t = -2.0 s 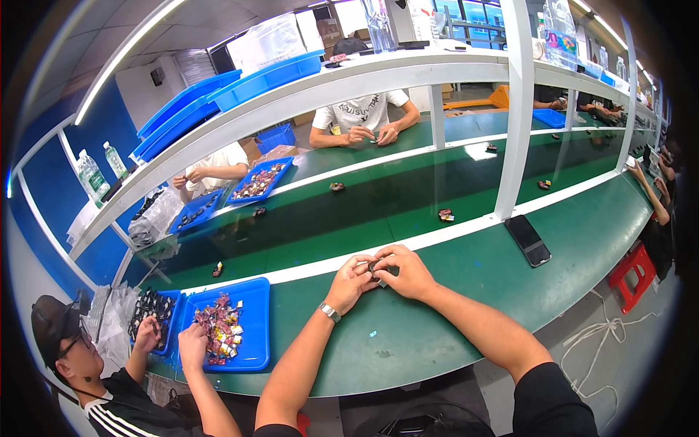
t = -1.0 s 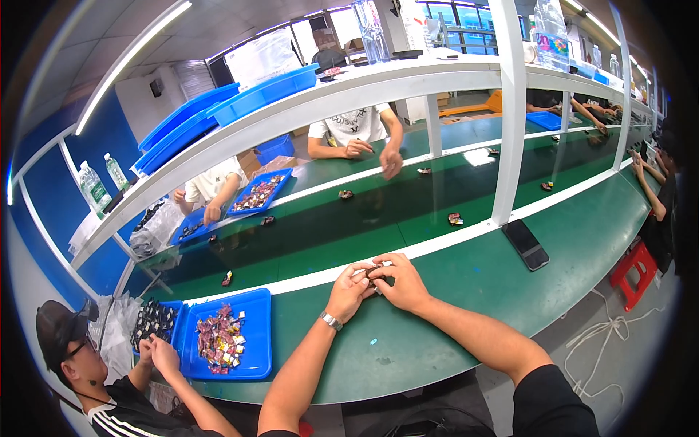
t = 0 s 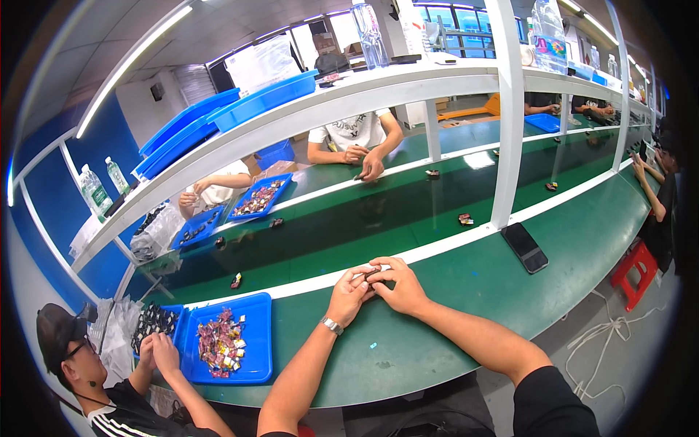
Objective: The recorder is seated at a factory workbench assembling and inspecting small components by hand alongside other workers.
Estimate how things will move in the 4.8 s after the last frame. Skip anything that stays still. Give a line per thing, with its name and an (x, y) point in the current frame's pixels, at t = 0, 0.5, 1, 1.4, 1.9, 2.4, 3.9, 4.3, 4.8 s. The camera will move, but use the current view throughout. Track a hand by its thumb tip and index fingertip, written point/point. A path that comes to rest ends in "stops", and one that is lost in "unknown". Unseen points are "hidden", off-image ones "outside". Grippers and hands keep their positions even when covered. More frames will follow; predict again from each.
small black and pink electronic component: (371, 275) (372, 274) (372, 274) (368, 275) (369, 277) (369, 277) (408, 241) (433, 231) (433, 231)
small black and pink electronic component: (236, 282) (236, 282) (236, 282) (236, 282) (236, 282) (236, 282) (236, 282) (236, 282) (218, 290)
left hand: (369, 282)/(369, 270) (367, 282)/(368, 270) (366, 282)/(369, 270) (364, 281)/(366, 270) (364, 279)/(366, 268) (365, 279)/(366, 268) (355, 271)/(357, 272) (373, 283)/(372, 284) (385, 286)/(381, 280)
right hand: (375, 286)/(372, 280) (375, 286)/(372, 280) (375, 285)/(371, 279) (374, 287)/(368, 281) (377, 280)/(375, 275) (375, 281)/(374, 276) (407, 236)/(413, 232) (350, 238)/(350, 228) (299, 266)/(279, 266)

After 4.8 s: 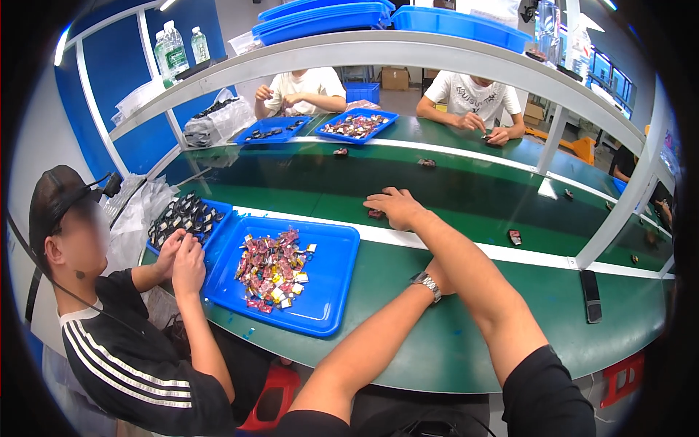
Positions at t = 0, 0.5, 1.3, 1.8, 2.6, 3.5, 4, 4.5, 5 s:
small black and pink electronic component: (376, 213) (441, 203) (547, 263) (542, 267) (543, 275) (545, 272) (541, 276) (547, 272) (545, 268)
left hand: (478, 273)/(474, 265) (462, 262)/(463, 257) (458, 245)/(463, 239) (460, 250)/(464, 244) (467, 274)/(473, 255) (466, 262)/(471, 251) (463, 262)/(467, 255) (464, 261)/(467, 251) (461, 259)/(463, 249)
right hand: (391, 213)/(368, 204) (408, 216)/(409, 194) (476, 265)/(480, 242) (477, 268)/(471, 259) (472, 274)/(471, 270) (473, 272)/(472, 265) (473, 270)/(472, 266) (472, 269)/(472, 262) (469, 267)/(467, 261)

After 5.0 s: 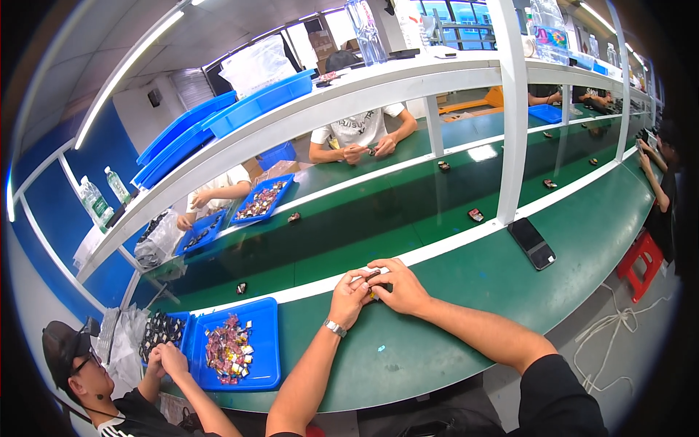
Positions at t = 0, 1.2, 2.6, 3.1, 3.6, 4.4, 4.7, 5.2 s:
small black and pink electronic component: (372, 284) (370, 284) (374, 288) (376, 285) (373, 287) (375, 287) (378, 282) (402, 236)
left hand: (367, 284)/(367, 275) (366, 282)/(369, 272) (367, 281)/(370, 274) (369, 286)/(371, 276) (367, 286)/(369, 274) (365, 288)/(367, 276) (369, 285)/(369, 272) (381, 292)/(383, 294)
right hand: (376, 289)/(372, 284) (376, 288)/(370, 283) (378, 283)/(377, 278) (378, 281)/(376, 269) (377, 284)/(376, 280) (374, 293)/(374, 283) (378, 288)/(377, 273) (399, 240)/(400, 219)

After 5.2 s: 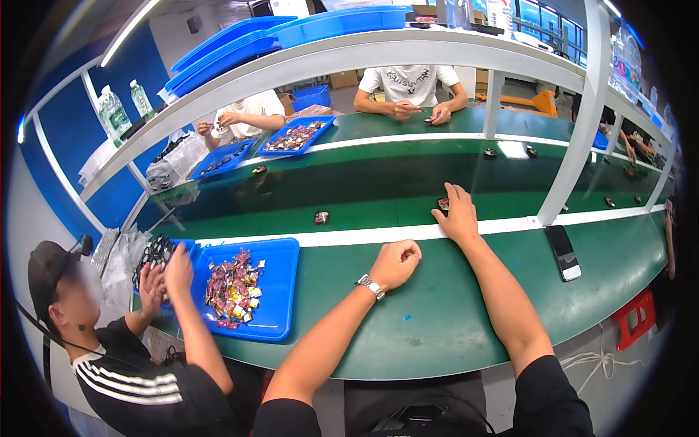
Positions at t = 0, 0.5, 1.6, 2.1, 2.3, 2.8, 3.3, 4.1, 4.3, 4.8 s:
small black and pink electronic component: (443, 204) (472, 202) stops
small black and pink electronic component: (321, 217) (321, 217) (421, 261) (424, 254) (419, 248) (426, 245) (421, 247) stops
left hand: (415, 255)/(416, 258) (432, 270)/(426, 266) (417, 250)/(418, 242) (412, 250)/(416, 242) (408, 246)/(411, 234) (412, 252)/(417, 235) stops
right hand: (441, 208)/(447, 186) (350, 213)/(347, 207) (421, 258)/(417, 226) (417, 252)/(423, 234) (419, 244)/(425, 233) (423, 247)/(422, 237) (424, 249)/(427, 245) (423, 255)/(423, 251) stops

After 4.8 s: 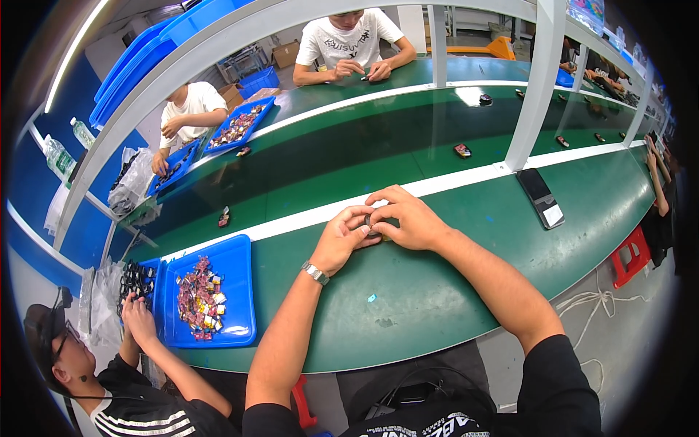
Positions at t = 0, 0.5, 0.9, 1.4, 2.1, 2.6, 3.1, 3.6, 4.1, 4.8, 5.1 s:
small black and pink electronic component: (370, 223) (369, 218) (366, 215) (363, 213) (361, 211) (366, 222) (367, 223) (364, 221) stops
left hand: (370, 227)/(372, 209) (364, 220)/(368, 208) (360, 219)/(365, 208) stops
right hand: (379, 226)/(379, 225) (374, 224)/(371, 217) (370, 226)/(366, 216) (367, 228)/(362, 223) (366, 226)/(360, 219) (375, 224)/(370, 216) (375, 224)/(371, 216) (374, 224)/(370, 215) (372, 226)/(372, 219) (373, 223)/(372, 215) (372, 224)/(367, 215)

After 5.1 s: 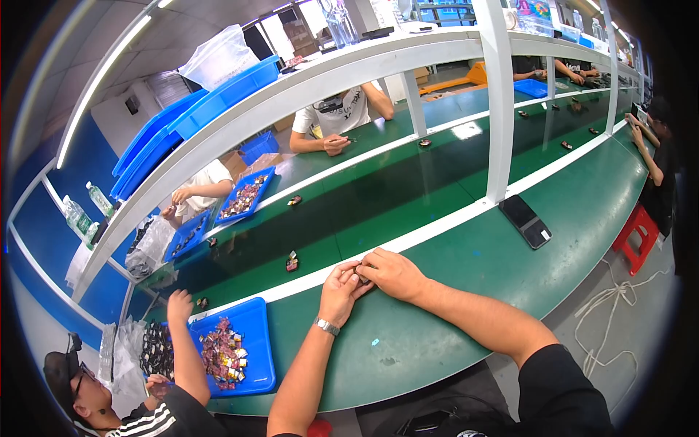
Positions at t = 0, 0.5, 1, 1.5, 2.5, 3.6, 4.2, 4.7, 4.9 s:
small black and pink electronic component: (360, 275) (361, 277) (361, 277) (364, 279) (364, 278) (372, 267) (405, 213) stops
small black and pink electronic component: (292, 262) (292, 262) (292, 262) (292, 262) (292, 262) (292, 262) (316, 252) (379, 277) (360, 292)
left hand: (357, 275)/(358, 263) (357, 274)/(357, 262) (357, 276)/(359, 266) (356, 274)/(355, 266) (366, 281)/(363, 266) (357, 273)/(357, 265) (341, 262)/(342, 260) (329, 268)/(334, 268) (352, 267)/(366, 271)
right hand: (370, 278)/(364, 271) (368, 276)/(364, 271) (365, 275)/(365, 272) (364, 270)/(363, 264) (371, 271)/(366, 264) (383, 257)/(378, 252) (339, 245)/(355, 224) (369, 286)/(361, 254) (377, 287)/(360, 256)

